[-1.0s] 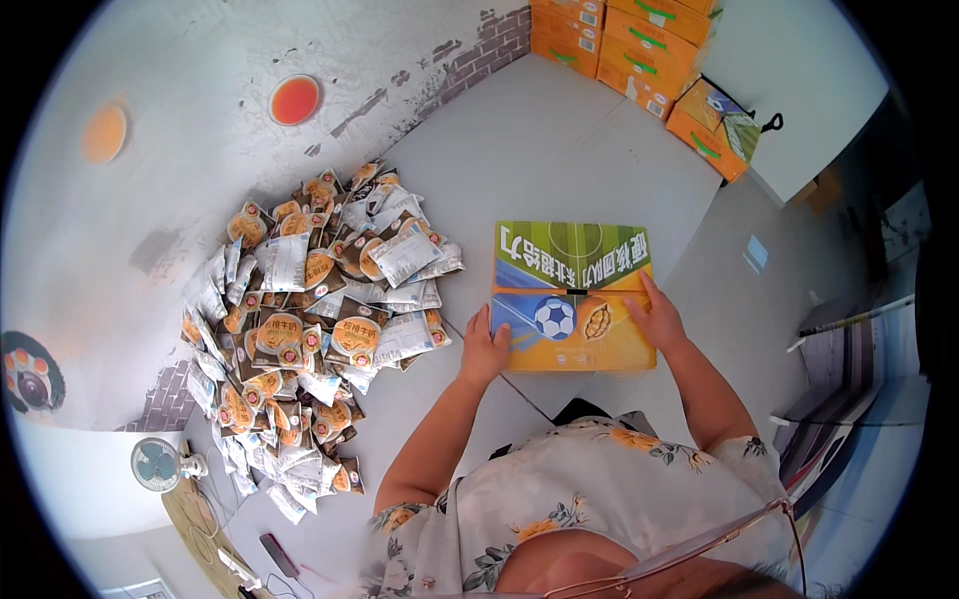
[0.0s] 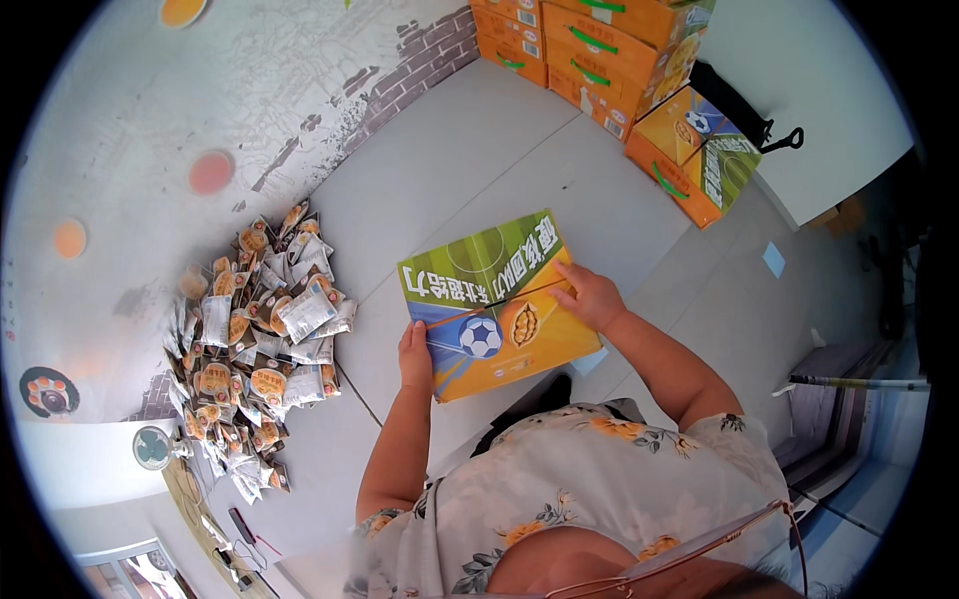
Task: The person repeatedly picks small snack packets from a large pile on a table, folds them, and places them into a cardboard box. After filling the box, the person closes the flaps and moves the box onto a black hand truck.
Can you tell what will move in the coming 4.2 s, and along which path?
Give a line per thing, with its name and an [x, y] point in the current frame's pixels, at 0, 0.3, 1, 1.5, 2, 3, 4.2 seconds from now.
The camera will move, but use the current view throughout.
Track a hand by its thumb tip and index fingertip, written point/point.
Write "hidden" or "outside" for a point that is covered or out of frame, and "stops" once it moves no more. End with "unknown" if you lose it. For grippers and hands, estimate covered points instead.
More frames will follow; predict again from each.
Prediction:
green and orange soccer-print box: [498, 307] [497, 307] [519, 311] [758, 300] [826, 276] [806, 108] [718, 59]
left hand: [416, 323]/[420, 321] [413, 310]/[422, 318] [434, 309]/[453, 312] [664, 245]/[665, 254] [773, 228]/[769, 238] [750, 109]/[753, 117] [683, 80]/[689, 89]
right hand: [556, 294]/[560, 264] [561, 277]/[583, 256] [582, 285]/[584, 288] [768, 307]/[757, 319] [824, 307]/[811, 318] [810, 121]/[810, 137] [727, 69]/[732, 80]

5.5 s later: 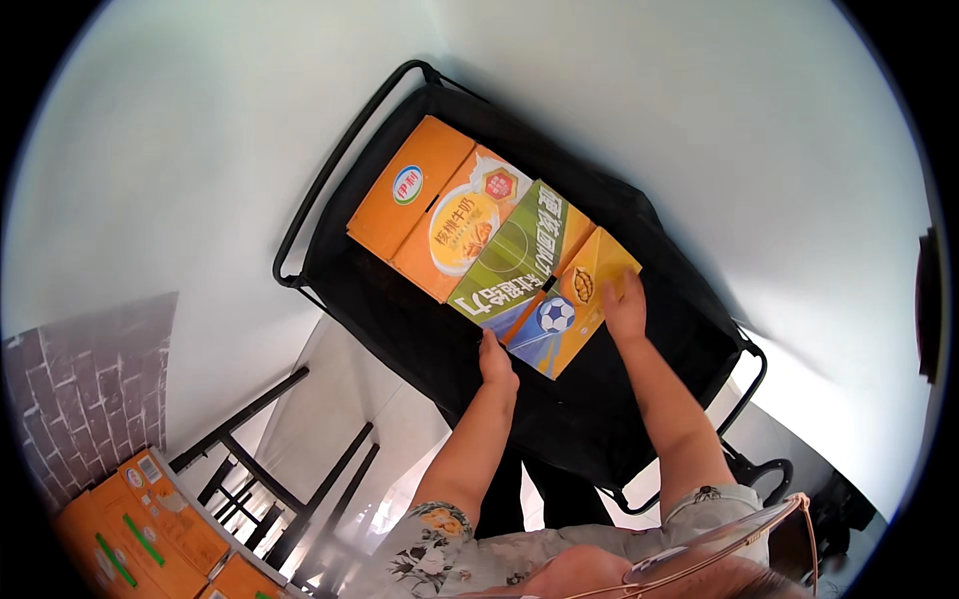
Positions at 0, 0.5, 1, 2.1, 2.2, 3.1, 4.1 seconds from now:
green and orange soccer-print box: [545, 280] [530, 297] [530, 297] [530, 297] [530, 297] hidden hidden
left hand: [482, 329]/[492, 328] [501, 446]/[516, 443] [485, 581]/[498, 569] outside outside outside outside
right hand: [600, 285]/[614, 273] [575, 452]/[582, 450] [553, 452]/[568, 443] outside outside outside outside

